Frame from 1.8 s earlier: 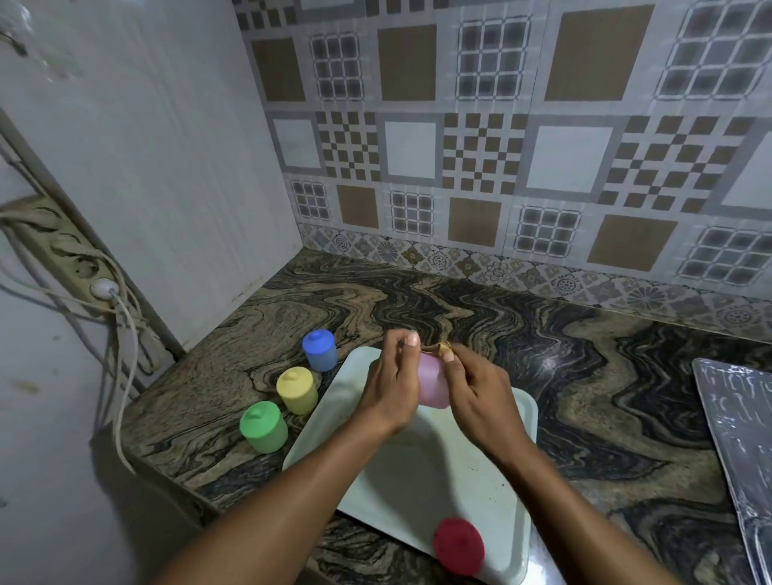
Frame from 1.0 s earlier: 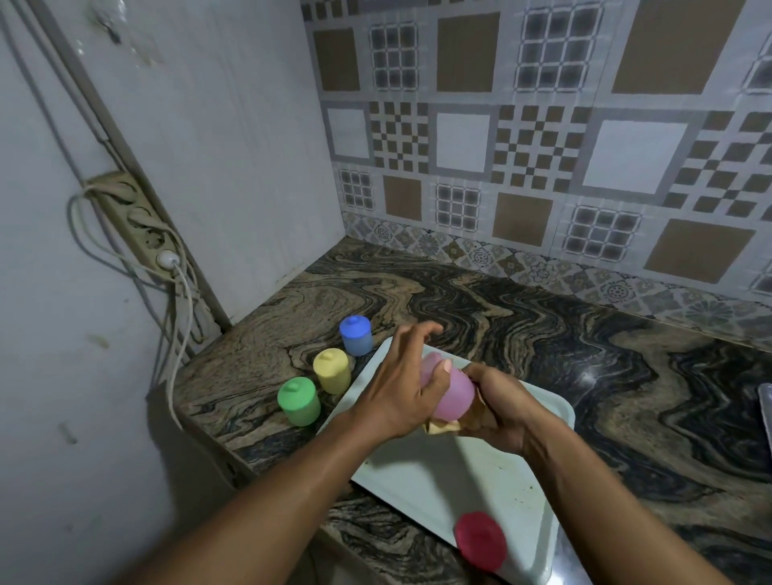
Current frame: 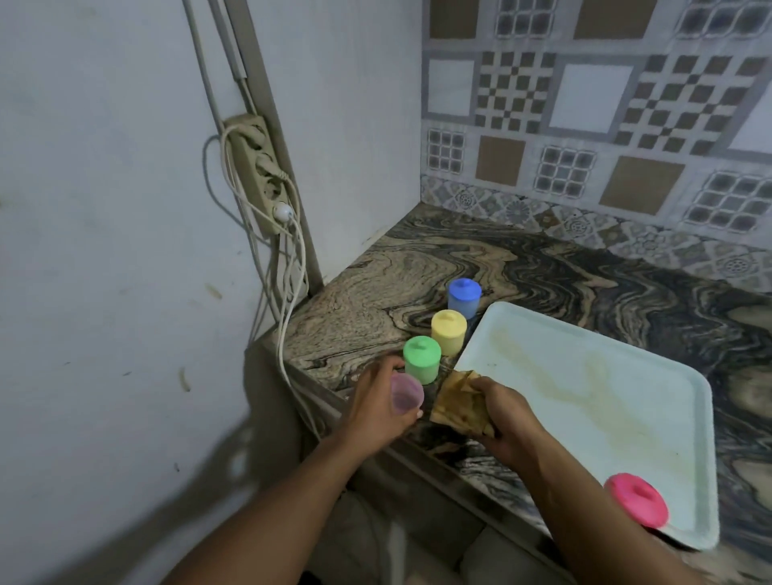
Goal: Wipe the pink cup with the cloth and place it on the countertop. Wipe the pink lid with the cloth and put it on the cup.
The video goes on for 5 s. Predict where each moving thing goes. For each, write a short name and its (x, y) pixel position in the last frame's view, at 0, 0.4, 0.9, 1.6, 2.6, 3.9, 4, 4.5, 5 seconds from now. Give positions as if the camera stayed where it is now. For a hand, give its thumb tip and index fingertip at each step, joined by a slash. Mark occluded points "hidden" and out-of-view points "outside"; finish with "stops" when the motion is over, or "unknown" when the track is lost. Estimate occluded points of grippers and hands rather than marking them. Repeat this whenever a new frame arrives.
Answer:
pink lid: (637, 499) (637, 499) (640, 499) (637, 458) (625, 387) (612, 382) (614, 390) (607, 383) (602, 380)
tan cloth: (461, 404) (505, 405) (710, 472) (721, 473) (636, 422) (647, 385) (655, 381) (634, 397) (623, 384)
left hand: (423, 411)/(403, 362) (445, 393)/(420, 349) (637, 482)/(636, 455) (640, 438)/(637, 440) (621, 402)/(616, 395) (611, 386)/(619, 368) (609, 386)/(619, 369) (614, 384)/(618, 376) (606, 373)/(605, 365)
right hand: (473, 379)/(467, 386) (516, 381)/(504, 383) (745, 452)/(722, 450) (766, 462)/(726, 450) (661, 393)/(653, 383) (660, 370)/(640, 365) (664, 374)/(642, 363) (654, 381)/(628, 377) (650, 359)/(623, 366)

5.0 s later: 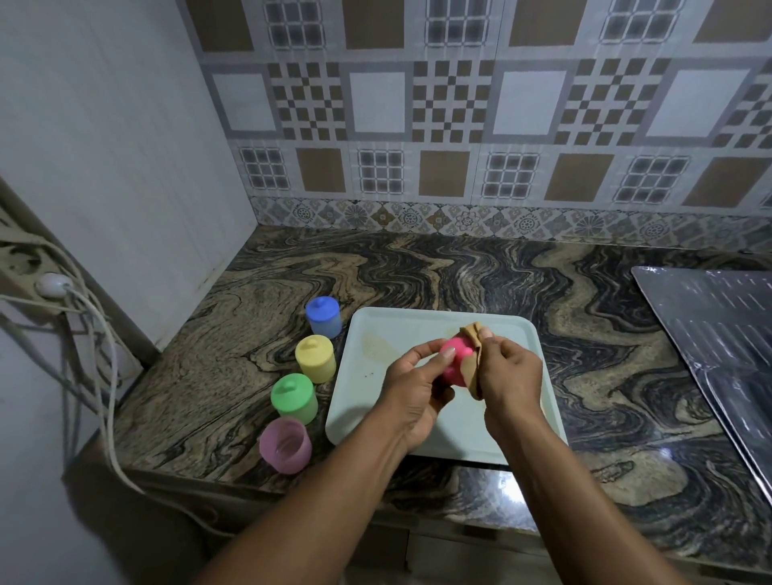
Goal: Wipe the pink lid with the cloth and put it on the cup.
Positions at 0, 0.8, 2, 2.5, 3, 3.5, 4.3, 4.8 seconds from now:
pink lid: (456, 359) (443, 350) (444, 361) (424, 354) (437, 363) (420, 361) (407, 337) (417, 364)
tan cloth: (470, 359) (462, 361) (484, 357) (464, 365) (466, 358) (480, 349) (449, 361) (443, 355)
left hand: (455, 355)/(453, 347) (455, 353)/(447, 348) (438, 359)/(442, 350) (421, 349)/(421, 333) (417, 340)/(420, 335) (406, 350)/(412, 349) (399, 338)/(401, 334) (420, 368)/(427, 337)
right hand: (483, 330)/(466, 343) (471, 325)/(458, 350) (496, 344)/(480, 344) (465, 348)/(454, 346) (457, 347)/(447, 345) (495, 339)/(482, 340) (459, 354)/(444, 350) (438, 339)/(425, 353)

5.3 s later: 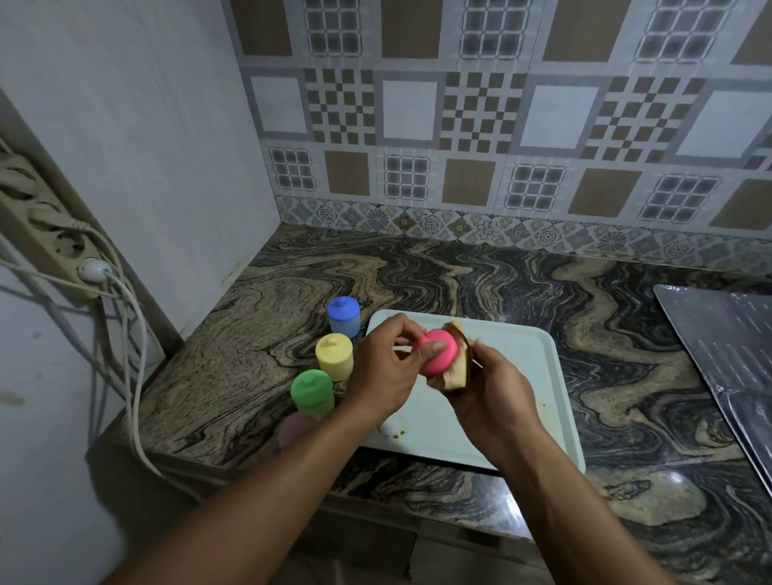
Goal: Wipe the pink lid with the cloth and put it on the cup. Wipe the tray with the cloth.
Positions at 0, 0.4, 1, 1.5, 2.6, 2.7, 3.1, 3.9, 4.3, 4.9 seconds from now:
pink lid: (437, 352) (437, 359) (414, 344) (359, 366) (303, 427) (303, 426) (304, 428) (296, 434) stops
tan cloth: (456, 359) (457, 371) (424, 384) (405, 373) (385, 437) (386, 438) (398, 425) (478, 400) (504, 411) (504, 355)
pale green tray: (463, 391) (463, 391) (463, 391) (463, 391) (463, 391) (463, 391) (463, 391) (468, 383) (502, 376) (501, 381)
left hand: (441, 340)/(424, 341) (433, 347)/(428, 343) (403, 323)/(401, 342) (346, 353)/(342, 360) (297, 422)/(294, 412) (298, 422)/(294, 411) (307, 425)/(288, 405) (377, 429)/(348, 418) (397, 396)/(385, 423) (395, 397)/(386, 431)
right hand: (471, 346)/(446, 345) (449, 352)/(439, 337) (436, 363)/(417, 354) (408, 372)/(401, 375) (378, 409)/(370, 418) (380, 416)/(374, 420) (399, 412)/(394, 413) (492, 416)/(466, 405) (510, 364)/(497, 393) (506, 354)/(497, 331)

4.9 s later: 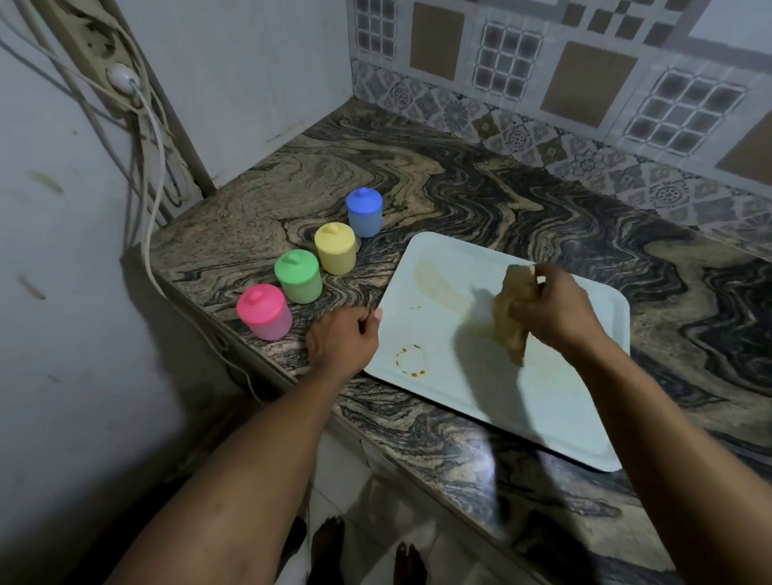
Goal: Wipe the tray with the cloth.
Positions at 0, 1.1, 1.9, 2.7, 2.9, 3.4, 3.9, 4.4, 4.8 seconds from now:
tan cloth: (515, 310) (410, 284) (442, 374) (409, 364) (504, 306) (487, 357) (476, 368) (506, 365) (502, 366)
pale green tray: (501, 338) (500, 332) (503, 336) (506, 334) (501, 337) (503, 340) (503, 339) (491, 354) (490, 353)
left hand: (378, 309)/(354, 338) (377, 309)/(353, 336) (378, 310)/(355, 339) (377, 310)/(354, 338) (376, 311)/(358, 331) (415, 325)/(424, 292) (413, 325)/(425, 293) (464, 316)/(455, 284) (462, 316)/(455, 285)
right hand: (517, 310)/(522, 281) (416, 314)/(402, 305) (456, 389)/(444, 390) (422, 385)/(409, 382) (523, 321)/(503, 311) (498, 374)/(485, 368) (494, 383)/(480, 379) (522, 387)/(506, 383) (512, 398)/(502, 399)

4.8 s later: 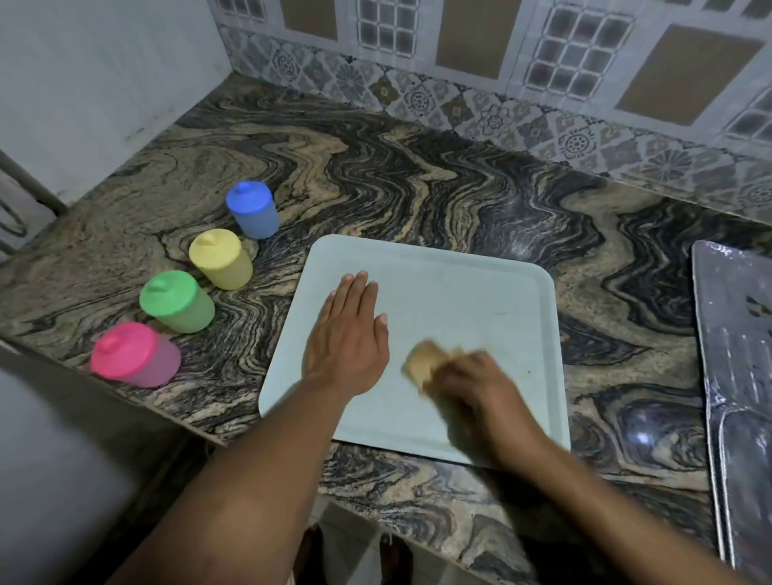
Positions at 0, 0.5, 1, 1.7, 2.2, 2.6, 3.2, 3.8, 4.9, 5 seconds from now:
tan cloth: (426, 363) (460, 374) (507, 360) (520, 359) (485, 380) (448, 406) (351, 372) (331, 350) (381, 260) (386, 246)
left hand: (379, 312)/(369, 278) (379, 312)/(370, 278) (441, 329)/(424, 288) (440, 327)/(425, 285) (440, 327)/(425, 286) (439, 320)/(427, 282) (303, 297)/(305, 257) (300, 300)/(304, 257) (305, 294)/(311, 258) (306, 298)/(308, 256)
right hand: (441, 396)/(430, 399) (479, 413)/(461, 411) (516, 391)/(502, 388) (535, 383)/(522, 387) (510, 398)/(490, 388) (465, 452)/(442, 432) (350, 414)/(344, 402) (348, 378)/(330, 364) (395, 292)/(374, 275) (377, 268)/(372, 263)

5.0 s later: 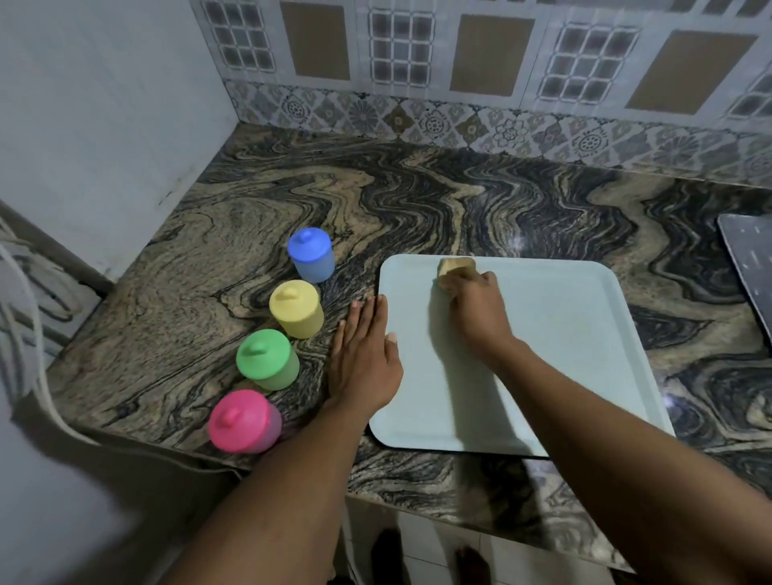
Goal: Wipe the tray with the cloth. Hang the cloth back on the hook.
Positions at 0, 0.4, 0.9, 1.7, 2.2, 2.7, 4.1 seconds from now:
tan cloth: (455, 269) (510, 304) (553, 391) (600, 283) (618, 373) (567, 367) (98, 163)
left hand: (385, 332)/(377, 291) (386, 333)/(376, 294) (473, 351)/(457, 306) (524, 360)/(500, 311) (521, 354)/(498, 305) (497, 361)/(480, 322) (15, 78)/(43, 83)
right hand: (455, 292)/(438, 287) (536, 333)/(511, 317) (578, 425)/(553, 413) (600, 316)/(580, 306) (629, 381)/(609, 361) (576, 343)/(559, 344) (83, 133)/(131, 178)

